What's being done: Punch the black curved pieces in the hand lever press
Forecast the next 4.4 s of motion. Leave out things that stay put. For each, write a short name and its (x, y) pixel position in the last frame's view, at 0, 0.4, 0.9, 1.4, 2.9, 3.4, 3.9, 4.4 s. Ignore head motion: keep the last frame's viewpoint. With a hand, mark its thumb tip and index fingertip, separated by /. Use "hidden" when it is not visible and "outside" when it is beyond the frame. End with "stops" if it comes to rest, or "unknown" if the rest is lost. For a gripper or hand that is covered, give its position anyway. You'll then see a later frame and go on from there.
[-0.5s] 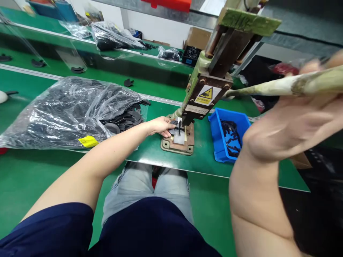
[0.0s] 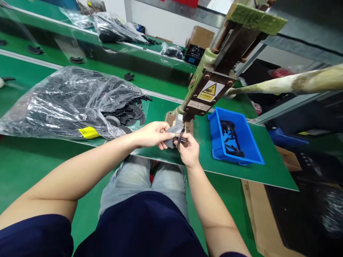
black curved piece assembly: (176, 136) (176, 143) (175, 141) (166, 128) (160, 85) stops
small black strip: hidden hidden hidden hidden (239, 140) (227, 143) (152, 142) (162, 140)
left hand: (179, 136)/(168, 135) (181, 142)/(169, 141) (175, 137)/(167, 140) (169, 126)/(161, 128) (164, 138)/(158, 144) (164, 140)/(161, 144) (163, 150)/(168, 147) (164, 151)/(166, 149)
right hand: (175, 141)/(177, 137) (175, 145)/(176, 143) (176, 146)/(175, 143) (184, 143)/(186, 135) (233, 135)/(235, 133) (226, 138)/(223, 137) (171, 141)/(172, 148) (171, 143)/(169, 149)

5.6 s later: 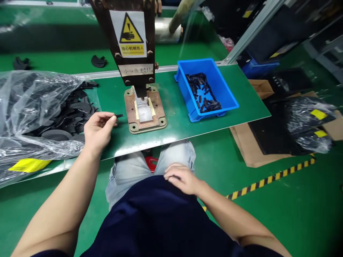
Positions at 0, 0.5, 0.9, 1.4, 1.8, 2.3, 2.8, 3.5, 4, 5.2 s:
tape-wrapped press lever: (182, 11) (182, 11) (182, 11) outside (198, 78) (193, 82) (191, 84) (188, 85) (188, 85) (181, 85)
small black strip: (117, 116) (116, 117) (128, 112) (142, 100) (138, 101) (141, 100) (141, 100) (141, 100) (141, 100) hidden
black curved piece: hidden hidden hidden hidden hidden hidden (77, 100) (100, 88) (123, 100) (137, 99)
left hand: (117, 116)/(112, 114) (115, 118)/(111, 117) (126, 114)/(126, 112) (137, 105)/(142, 105) (138, 104)/(143, 104) (79, 107)/(82, 99) (79, 106)/(84, 102) (109, 97)/(106, 100) (129, 97)/(123, 104) (144, 103)/(136, 102)
right hand: (170, 175)/(169, 173) (183, 146)/(183, 137) (182, 150)/(174, 142) unknown

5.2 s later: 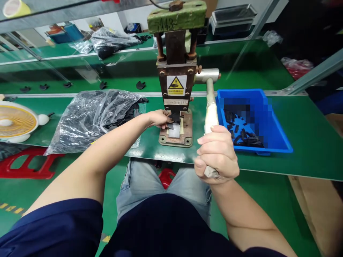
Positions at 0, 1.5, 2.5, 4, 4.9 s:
tape-wrapped press lever: (212, 118) (209, 117) (210, 119) (278, 37) (278, 37)
black curved piece: (169, 123) (167, 124) (167, 124) (168, 135) (169, 135)
black curved piece: hidden (140, 121) (167, 120) (157, 135) (160, 140)
left hand: (175, 125)/(169, 123) (139, 118)/(138, 120) (172, 121)/(164, 121) (159, 133)/(153, 135) (162, 132)/(153, 138)
right hand: (194, 160)/(198, 162) (197, 154)/(199, 159) (196, 156)/(200, 160) (162, 137)/(163, 135) (164, 141)/(165, 140)

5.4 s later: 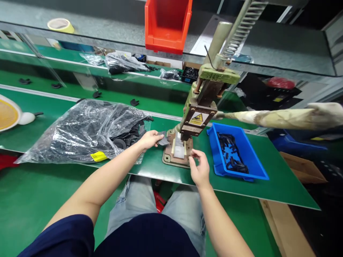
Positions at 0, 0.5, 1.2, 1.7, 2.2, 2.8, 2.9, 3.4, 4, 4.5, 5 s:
tape-wrapped press lever: (279, 118) (279, 118) (279, 118) (279, 118) (279, 118) (279, 118) (279, 118) (279, 118) (278, 122) (228, 148) (222, 145)
black curved piece: (163, 141) (162, 108) stops
small black strip: hidden hidden (245, 163) (240, 156) (235, 148) (186, 185) (188, 185) (185, 179) (182, 144) stops
left hand: (166, 136)/(159, 139) (167, 114)/(165, 115) (161, 152)/(159, 162) (161, 146)/(160, 156) (159, 148)/(158, 155) (180, 185)/(181, 178) (179, 184)/(180, 178) (179, 181)/(173, 178) (176, 143)/(176, 143) (177, 145)/(178, 145) (145, 140)/(150, 136)
right hand: (190, 159)/(192, 151) (198, 162)/(197, 157) (234, 157)/(238, 158) unknown

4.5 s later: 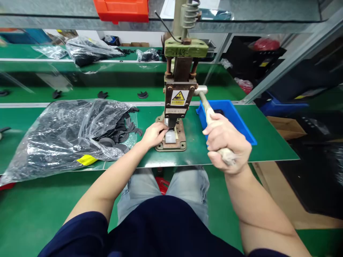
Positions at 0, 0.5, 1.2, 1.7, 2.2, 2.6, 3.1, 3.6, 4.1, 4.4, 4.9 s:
black curved piece: hidden (137, 130) (143, 127) (151, 128) (158, 126) (167, 129) stops
black curved piece: hidden hidden hidden hidden hidden hidden hidden hidden hidden (131, 127) (157, 130)
left hand: (168, 130)/(169, 130) (135, 132)/(140, 128) (145, 129)/(141, 128) (146, 130)/(150, 125) (160, 124)/(155, 128) (170, 127)/(165, 128) (170, 129)/(167, 130) (173, 127)/(170, 126) (143, 131)/(140, 127) (134, 129)/(130, 127) (160, 126)/(157, 129)
right hand: (209, 152)/(212, 151) (206, 149)/(204, 152) (206, 148)/(205, 153) (207, 148)/(205, 153) (206, 148)/(205, 153) (206, 148)/(205, 153) (207, 150)/(205, 152) (207, 150)/(205, 152) (204, 148)/(205, 150) stops

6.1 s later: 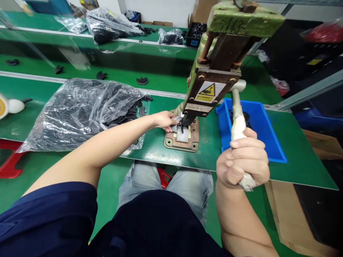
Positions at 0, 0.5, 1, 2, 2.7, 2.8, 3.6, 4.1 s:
tape-wrapped press lever: (238, 127) (239, 130) (238, 128) outside stops
black curved piece: (182, 128) (182, 128) (182, 128) (180, 151) (184, 152) (178, 151) (178, 147) (164, 108)
black curved piece: (176, 123) (177, 123) (177, 124) (171, 150) (174, 154) (170, 152) (174, 152) (163, 109)
left hand: (183, 124)/(176, 123) (182, 125)/(178, 123) (182, 125)/(177, 124) (177, 151)/(168, 151) (181, 152)/(172, 153) (180, 149)/(170, 151) (179, 148)/(171, 143) (165, 103)/(162, 106)
right hand: (235, 167)/(231, 168) (235, 166)/(228, 167) (235, 166)/(227, 166) (177, 154)/(177, 150) (179, 155)/(179, 153) (178, 155)/(179, 151) (181, 156)/(180, 152) (212, 144)/(214, 139)

